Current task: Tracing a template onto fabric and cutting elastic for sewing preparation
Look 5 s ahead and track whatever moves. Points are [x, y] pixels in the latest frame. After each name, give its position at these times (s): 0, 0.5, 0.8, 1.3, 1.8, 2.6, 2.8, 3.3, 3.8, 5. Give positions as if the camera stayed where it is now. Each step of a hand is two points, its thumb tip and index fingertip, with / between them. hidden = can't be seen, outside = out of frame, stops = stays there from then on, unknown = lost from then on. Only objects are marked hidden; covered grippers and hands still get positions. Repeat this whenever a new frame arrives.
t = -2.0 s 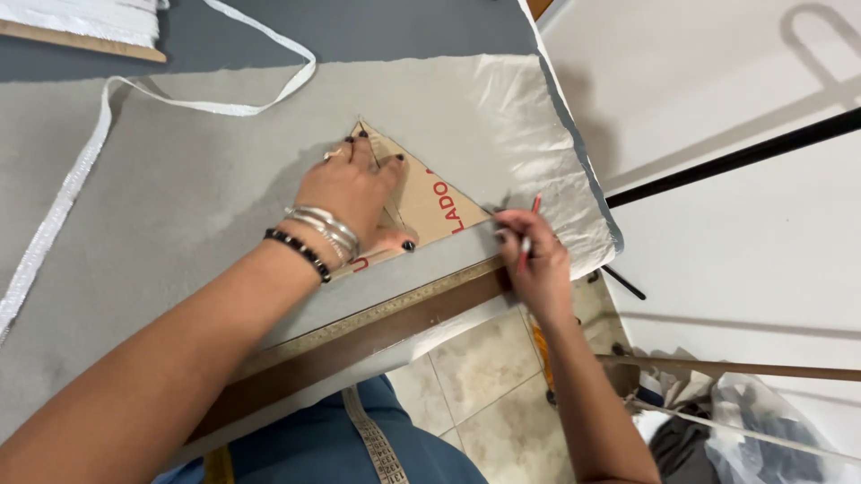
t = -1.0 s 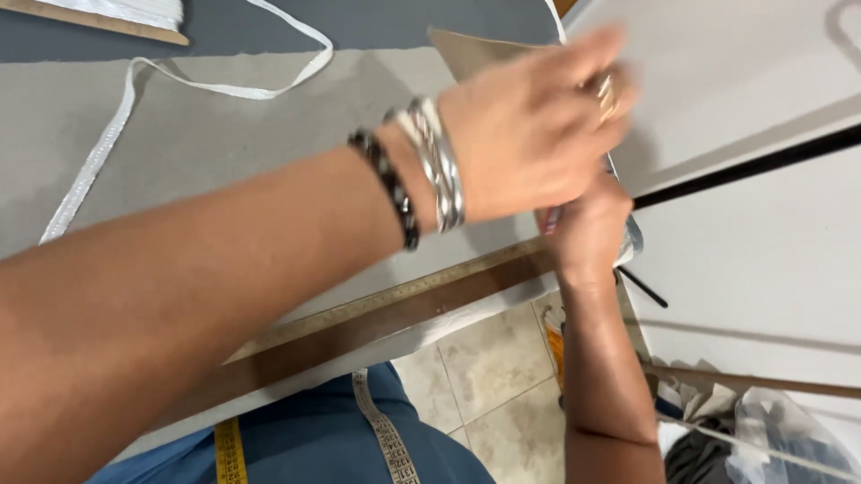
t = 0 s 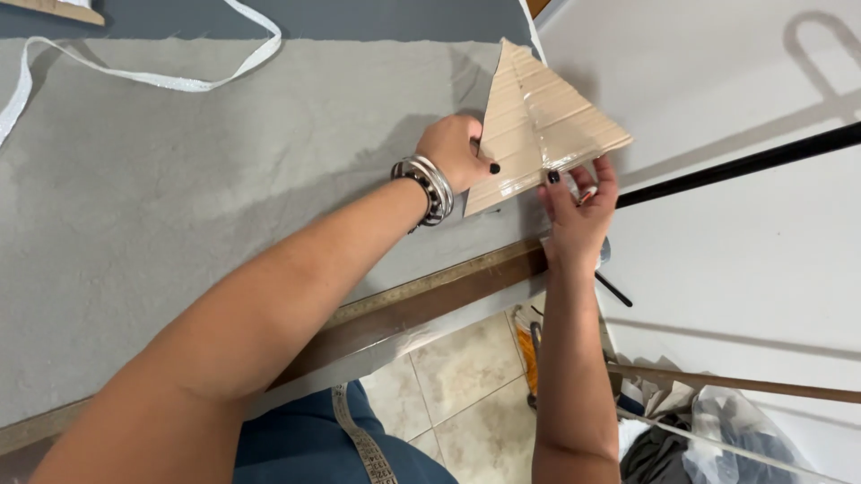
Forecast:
triangular cardboard template: [538, 129] [527, 139] [520, 141] stops
red and white pencil: [585, 196] [614, 186] [607, 189] [612, 180] [610, 180] [604, 179] [604, 179] [604, 179] [603, 179] hidden
left hand: [497, 169]/[485, 148] [484, 170]/[474, 148] [489, 171]/[477, 144] [486, 171]/[475, 146] [486, 165]/[474, 128] [488, 173]/[483, 136] [481, 166]/[481, 156] [483, 168]/[478, 159] [485, 183]/[475, 157] [518, 210]/[515, 179]
right hand: [550, 170]/[596, 157] [608, 162]/[604, 161] [594, 163]/[593, 174] [592, 162]/[607, 162] [582, 158]/[614, 153] [577, 159]/[608, 156] [577, 161]/[607, 156] [584, 166]/[604, 160] [585, 162]/[605, 158] [562, 163]/[568, 170]

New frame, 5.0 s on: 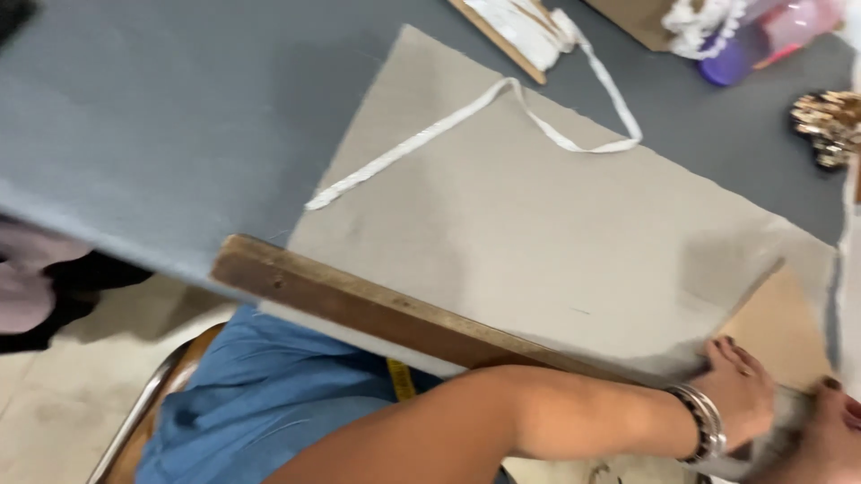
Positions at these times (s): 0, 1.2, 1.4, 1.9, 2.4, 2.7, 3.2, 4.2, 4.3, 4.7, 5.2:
red and white pencil: hidden [860, 431] outside outside outside outside [777, 344] [814, 302] [837, 290] [842, 289] outside
left hand: [743, 392]/[757, 362] [724, 409]/[730, 378] [726, 408]/[732, 377] [725, 403]/[738, 376] [730, 409]/[738, 379] [730, 409]/[738, 382] [725, 415]/[731, 398] [738, 402]/[746, 379] [736, 403]/[745, 380] stops
right hand: [827, 383]/[829, 394] [847, 401]/outside [848, 405]/outside [849, 411]/outside outside [857, 354]/[848, 348] [769, 330]/[745, 340] [813, 290]/[794, 300] [830, 274]/[808, 288] [836, 276]/[816, 287] outside

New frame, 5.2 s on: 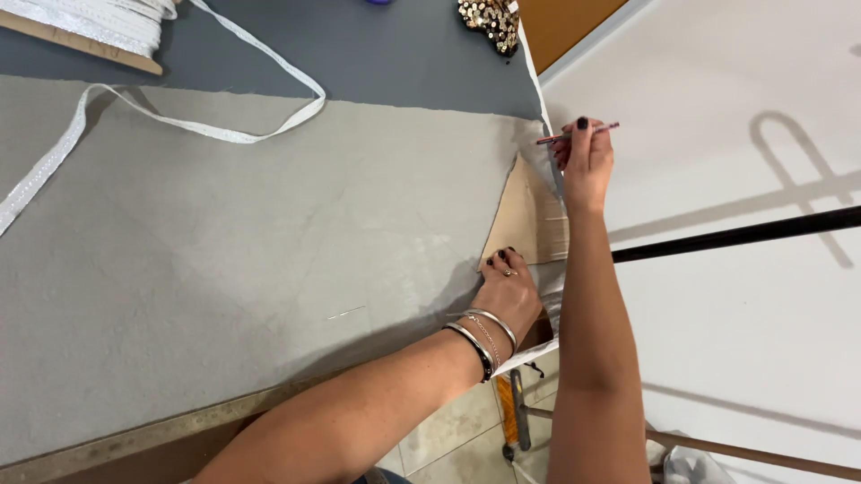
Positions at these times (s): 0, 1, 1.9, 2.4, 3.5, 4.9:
triangular cardboard template: [526, 223] [520, 221] [533, 218] [535, 220] [446, 131] hidden
red and white pencil: [579, 133] [576, 156] [596, 210] [611, 241] outside [278, 33]
left hand: [516, 290]/[514, 268] [517, 284]/[515, 272] [515, 265]/[528, 245] [515, 262]/[529, 243] [397, 57]/[362, 126] unknown
right hand: [585, 121]/[566, 131] [566, 143]/[556, 149] [590, 200]/[581, 207] [613, 230]/[609, 248] outside [245, 95]/[212, 73]

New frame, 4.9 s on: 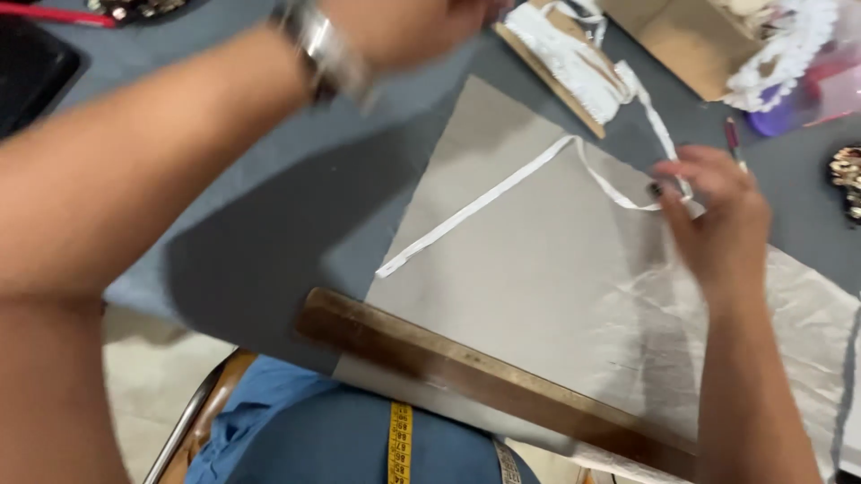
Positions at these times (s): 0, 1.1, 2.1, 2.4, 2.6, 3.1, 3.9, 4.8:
white elastic strip: [569, 138] [532, 170] [525, 172] [523, 174] [521, 174] [533, 173] [525, 166] [551, 171]
right hand: [666, 189]/[662, 169] [549, 158]/[536, 155] [540, 158]/[541, 167] [541, 165]/[537, 171] [537, 159]/[537, 171] [554, 156]/[535, 166] [561, 193]/[541, 210] [699, 404]/[702, 393]

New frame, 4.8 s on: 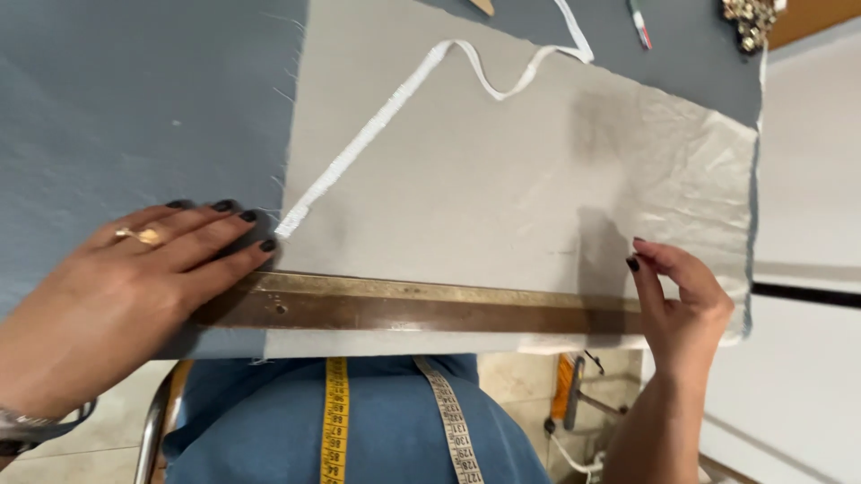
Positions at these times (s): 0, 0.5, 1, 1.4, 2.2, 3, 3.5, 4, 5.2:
white elastic strip: [444, 47] [446, 37] [442, 46] [445, 42] [448, 61] [438, 76] [439, 74] [431, 78] [432, 90]
left hand: [210, 288]/[262, 247] [336, 168]/[346, 178] [419, 62]/[425, 57] [410, 56]/[418, 45] [414, 59]/[433, 59] [403, 56]/[418, 69] [413, 59]/[417, 62] [396, 70]/[415, 72] [415, 72]/[408, 97]
right hand: [640, 257]/[642, 246] [557, 142]/[545, 135] [465, 41]/[467, 16] [465, 34]/[464, 22] [469, 4]/[462, 46] [459, 92]/[454, 71] [447, 102]/[443, 84] [453, 111]/[445, 102] [461, 124]/[453, 114]

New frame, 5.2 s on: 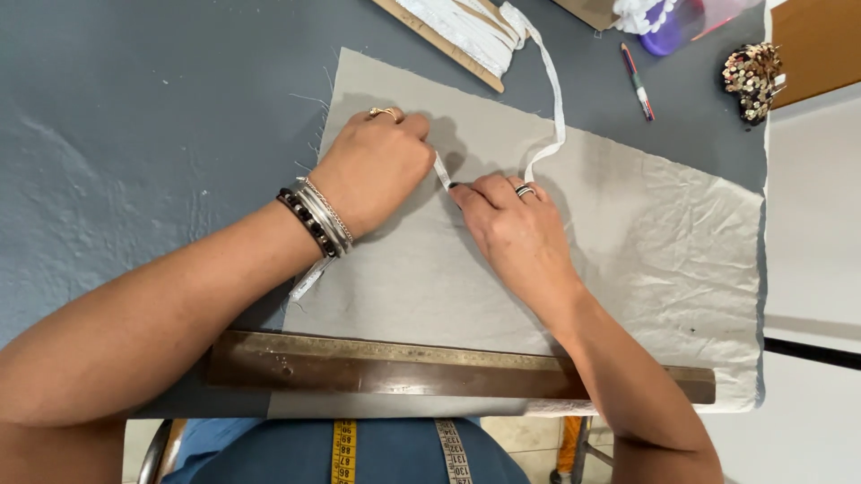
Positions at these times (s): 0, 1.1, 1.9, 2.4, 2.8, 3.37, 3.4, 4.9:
white elastic strip: [440, 167] [424, 157] [440, 137] [442, 138] [441, 136] [433, 135] [433, 137] [453, 128]
blue-handled scissors: hidden outside outside outside outside outside outside [558, 240]
left hand: [424, 155]/[416, 177] [402, 180]/[405, 187] [403, 172]/[403, 183] [404, 176]/[407, 184] [410, 167]/[409, 180] [407, 164]/[406, 183] [407, 166]/[408, 184] [410, 131]/[431, 140]
right hand: [466, 204]/[458, 194] [461, 206]/[439, 169] [465, 115]/[470, 108] [473, 113]/[474, 103] [415, 29]/[401, 16] outside outside [593, 288]/[592, 258]

